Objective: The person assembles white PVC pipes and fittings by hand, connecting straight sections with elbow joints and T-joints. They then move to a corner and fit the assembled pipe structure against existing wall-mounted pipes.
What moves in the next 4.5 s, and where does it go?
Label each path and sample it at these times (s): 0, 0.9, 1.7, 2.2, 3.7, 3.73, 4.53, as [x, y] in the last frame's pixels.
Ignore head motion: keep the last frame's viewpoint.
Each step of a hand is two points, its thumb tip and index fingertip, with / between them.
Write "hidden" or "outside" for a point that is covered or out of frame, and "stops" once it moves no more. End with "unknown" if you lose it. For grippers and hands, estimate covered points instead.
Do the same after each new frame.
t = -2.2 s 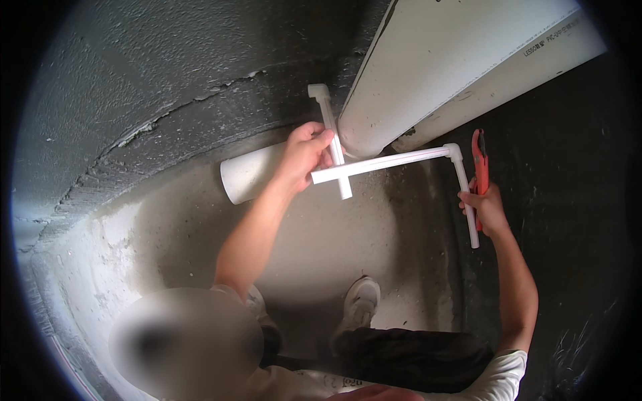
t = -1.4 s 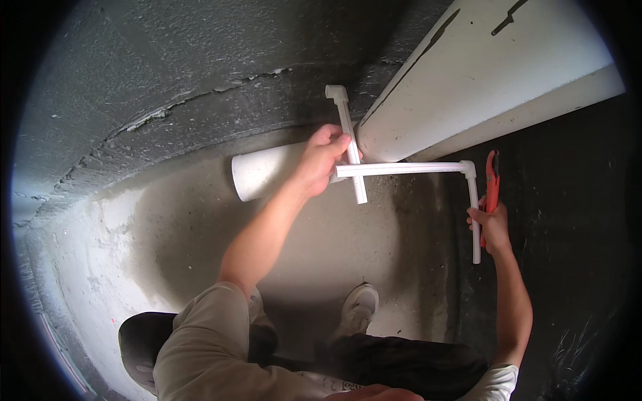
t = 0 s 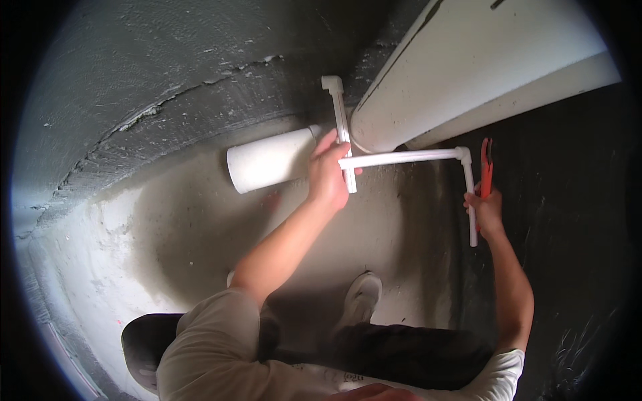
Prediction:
L-shaped white pipe assembly: [431, 154] [430, 150] [430, 155] [423, 170] [415, 196] [415, 196] [420, 194]
red pipe cutter: [487, 178] [486, 169] [486, 173] [493, 182] hidden hidden [502, 210]
left hand: [344, 143]/[342, 130] [352, 171]/[341, 142] [333, 163]/[337, 148] [335, 173]/[341, 152] stops
right hand: [467, 197]/[475, 189] [469, 190]/[477, 185] [469, 194]/[477, 187] [475, 198]/[483, 193] [485, 208]/[486, 203] [485, 209]/[487, 204] [485, 214]/[489, 204]

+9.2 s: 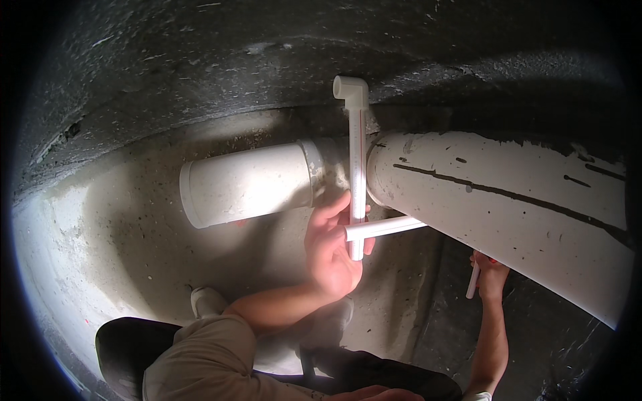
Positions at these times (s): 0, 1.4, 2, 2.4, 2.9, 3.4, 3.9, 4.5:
short white pipe with elbow fitting: [357, 157] [459, 306] [433, 292] [434, 295] [432, 293] [433, 293] [430, 289] [423, 289]
L-shaped white pipe assembly: [412, 223] [384, 322] stops
red pipe cutter: hidden [390, 339] [381, 303] [382, 306] [381, 307] [380, 306] [378, 303] [368, 303]
left hand: [333, 232]/[344, 193] [399, 315]/[418, 305] [386, 291]/[397, 291] [388, 296]/[394, 296] [386, 295]/[392, 295] [386, 295]/[392, 295] [382, 292]/[387, 286] [378, 293]/[378, 293]
right hand: [479, 257]/[483, 251] [376, 340]/[389, 337] [362, 326]/[370, 300] [364, 328]/[374, 300] [363, 328]/[374, 301] [362, 328]/[373, 297] [362, 323]/[373, 298] [355, 320]/[368, 302]

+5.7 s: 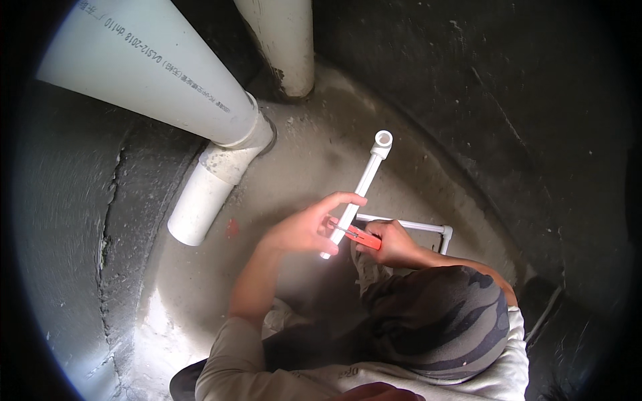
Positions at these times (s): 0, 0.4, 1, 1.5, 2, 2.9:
short white pipe with elbow fitting: [366, 179] [329, 155] [234, 294] [215, 331] outside hidden
L-shaped white pipe assembly: [422, 227] [422, 227] [379, 207] [187, 253] [121, 384] hidden
red pipe cutter: [358, 236] [391, 219] [409, 204] [193, 222] [114, 366] hidden
small white pipe offcut: hidden [319, 225] [215, 338] [233, 354] outside hidden
left hand: [335, 255]/[360, 203] [322, 235]/[339, 184] [222, 341]/[238, 303] [240, 359]/[220, 335] outside unknown
right hand: [360, 249]/[372, 243] [396, 238]/[400, 225] [426, 212]/[426, 201] [217, 220]/[195, 210] [132, 380]/[119, 367] unknown

